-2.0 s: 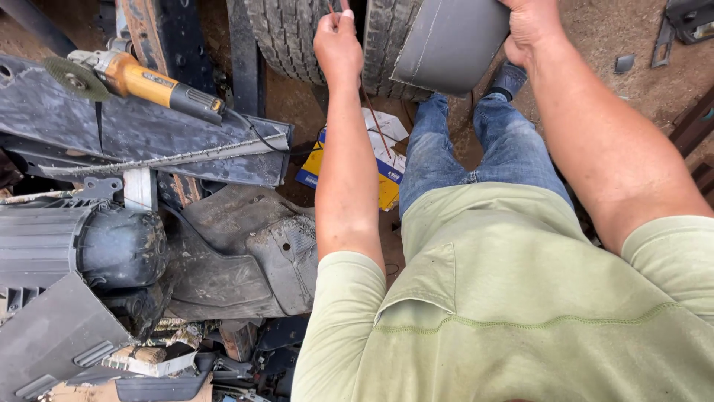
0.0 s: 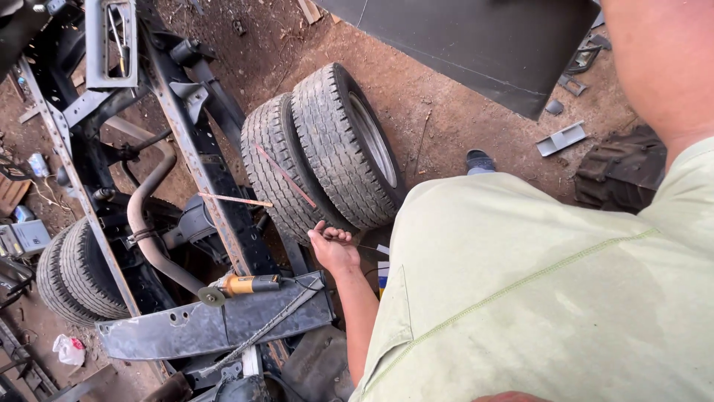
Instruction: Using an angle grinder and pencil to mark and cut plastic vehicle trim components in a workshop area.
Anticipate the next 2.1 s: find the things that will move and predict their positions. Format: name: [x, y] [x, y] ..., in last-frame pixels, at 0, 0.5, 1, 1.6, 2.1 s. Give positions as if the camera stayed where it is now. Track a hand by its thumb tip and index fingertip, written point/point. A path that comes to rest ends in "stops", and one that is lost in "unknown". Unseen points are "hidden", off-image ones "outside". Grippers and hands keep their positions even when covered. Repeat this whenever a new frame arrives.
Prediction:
gray curved plastic trim panel: hidden hidden [380, 44] [391, 19] [373, 48]
reddish-orange pencil: [335, 237] [329, 211] [312, 140] [317, 123] [273, 133]
left hand: [308, 233]/[322, 223] [329, 208]/[336, 203] [324, 142]/[331, 132] [345, 138]/[346, 133] [300, 134]/[307, 135]

